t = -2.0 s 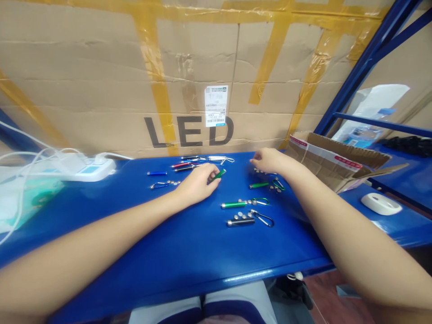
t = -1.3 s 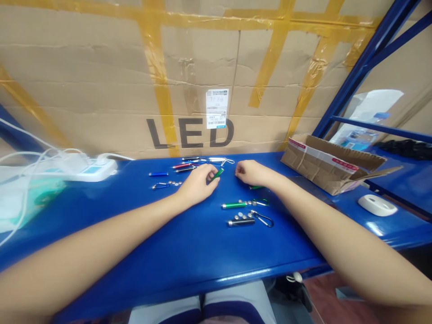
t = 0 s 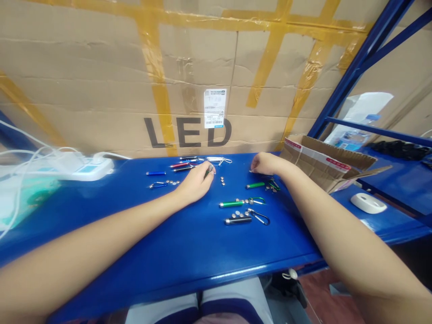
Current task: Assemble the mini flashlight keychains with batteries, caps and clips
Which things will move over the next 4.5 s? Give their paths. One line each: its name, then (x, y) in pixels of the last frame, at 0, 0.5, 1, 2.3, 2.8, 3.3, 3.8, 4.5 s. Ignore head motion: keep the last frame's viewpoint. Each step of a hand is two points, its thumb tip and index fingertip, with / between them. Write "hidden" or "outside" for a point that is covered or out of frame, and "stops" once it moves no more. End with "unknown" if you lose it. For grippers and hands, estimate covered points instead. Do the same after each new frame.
silver button battery: (223, 184) (223, 184) (223, 184) (219, 165) (219, 164) (214, 169) (215, 169) hidden
left hand: (214, 171)/(215, 175) (214, 172)/(215, 176) (215, 171)/(216, 176) (221, 177)/(219, 172) (219, 175)/(218, 170) stops
right hand: (256, 173)/(252, 173) (230, 179)/(225, 179) (226, 185)/(223, 185) (218, 166)/(219, 161) (217, 166)/(217, 161) (213, 172)/(212, 168) (213, 172)/(212, 168) (226, 176)/(221, 172)

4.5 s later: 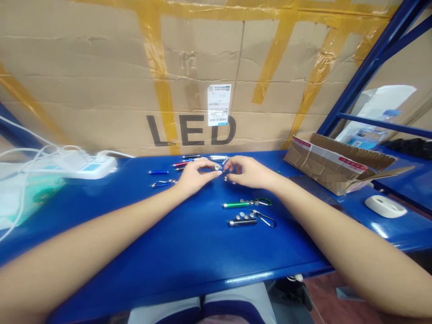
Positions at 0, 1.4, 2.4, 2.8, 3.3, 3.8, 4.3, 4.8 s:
silver button battery: (226, 178) (225, 163) (221, 162) (218, 167) hidden hidden hidden hidden
silver button battery: hidden (227, 176) (227, 176) (227, 176) (226, 175) (227, 175) (225, 163) (222, 162)
right hand: (230, 176)/(224, 171) (228, 168)/(227, 165) (219, 166)/(221, 162) (218, 170)/(217, 165) (229, 178)/(225, 176) (229, 179)/(228, 178) (227, 167)/(227, 165) (222, 165)/(221, 161)

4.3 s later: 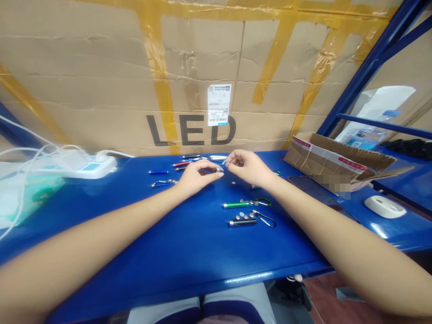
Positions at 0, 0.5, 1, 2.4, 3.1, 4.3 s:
silver button battery: (234, 183) (234, 183) (234, 183) (234, 183) (234, 181) (222, 171)
right hand: (227, 167)/(227, 165) (221, 165)/(221, 161) (223, 166)/(220, 160) (219, 172)/(217, 170) (235, 182)/(232, 179) (221, 172)/(223, 171)

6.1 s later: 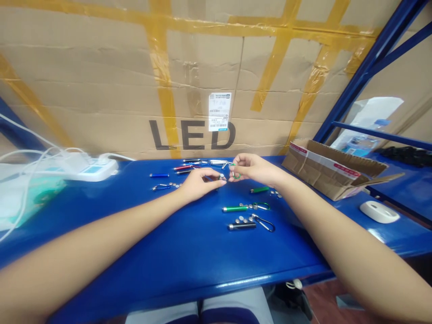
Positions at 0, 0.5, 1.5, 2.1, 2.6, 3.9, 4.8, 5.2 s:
cap with green carabiner clip: (234, 171) (231, 169) (232, 183) (231, 169) (232, 171) (230, 180) (228, 173) (229, 172)
left hand: (226, 183)/(224, 180) (225, 180)/(223, 178) (225, 183)/(222, 180) (226, 182)/(226, 178) (227, 183)/(226, 181) (227, 185)/(225, 193) (222, 178)/(224, 181) (226, 176)/(223, 184)
right hand: (230, 168)/(234, 167) (229, 171)/(226, 171) (225, 183)/(228, 186) (224, 169)/(229, 178) (225, 171)/(230, 179) (225, 183)/(231, 190) (218, 173)/(227, 179) (219, 175)/(226, 181)

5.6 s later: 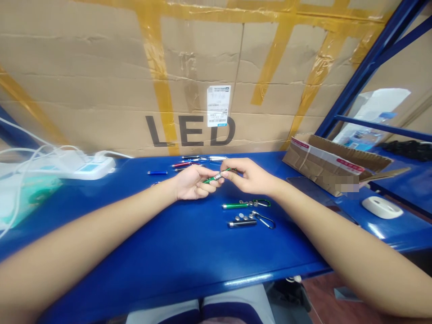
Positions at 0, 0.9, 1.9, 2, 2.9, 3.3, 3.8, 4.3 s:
green flashlight body: (211, 180) (216, 172) (212, 171) (212, 172) (211, 178) (213, 177) (217, 181) (216, 181)
cap with green carabiner clip: (227, 171) (227, 166) (225, 166) (225, 166) (225, 172) (227, 168) (228, 176) (233, 181)
left hand: (219, 173)/(219, 180) (228, 169)/(227, 179) (223, 169)/(222, 175) (222, 170)/(223, 174) (223, 177)/(224, 182) stops
right hand: (222, 174)/(224, 180) (222, 165)/(227, 176) (221, 160)/(229, 175) (220, 162)/(229, 175) (222, 174)/(227, 177) (225, 168)/(227, 179) (225, 172)/(233, 184) (227, 173)/(234, 183)

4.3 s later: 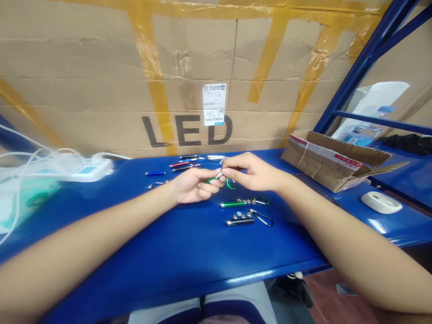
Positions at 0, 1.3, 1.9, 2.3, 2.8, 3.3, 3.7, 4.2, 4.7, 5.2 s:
green flashlight body: (212, 180) (216, 176) (218, 173) (216, 172) (217, 171) (209, 178) (210, 176) (205, 189) (203, 192) (202, 194)
cap with green carabiner clip: (229, 180) (227, 178) (224, 170) (225, 172) (228, 176) (227, 180) (229, 175) (219, 192) (214, 197) (216, 194)
left hand: (220, 173)/(218, 178) (226, 172)/(220, 183) (218, 178)/(219, 179) (219, 175)/(222, 172) (221, 169)/(216, 182) (220, 172)/(219, 177) (223, 165)/(221, 179) (212, 180)/(207, 200) (208, 188)/(204, 207) (209, 183)/(207, 200)
right hand: (222, 172)/(230, 182) (217, 170)/(227, 181) (222, 175)/(231, 177) (215, 163)/(229, 173) (220, 168)/(227, 177) (221, 174)/(228, 180) (222, 164)/(226, 176) (208, 182)/(215, 194) (200, 188)/(211, 198) (199, 181)/(212, 194)

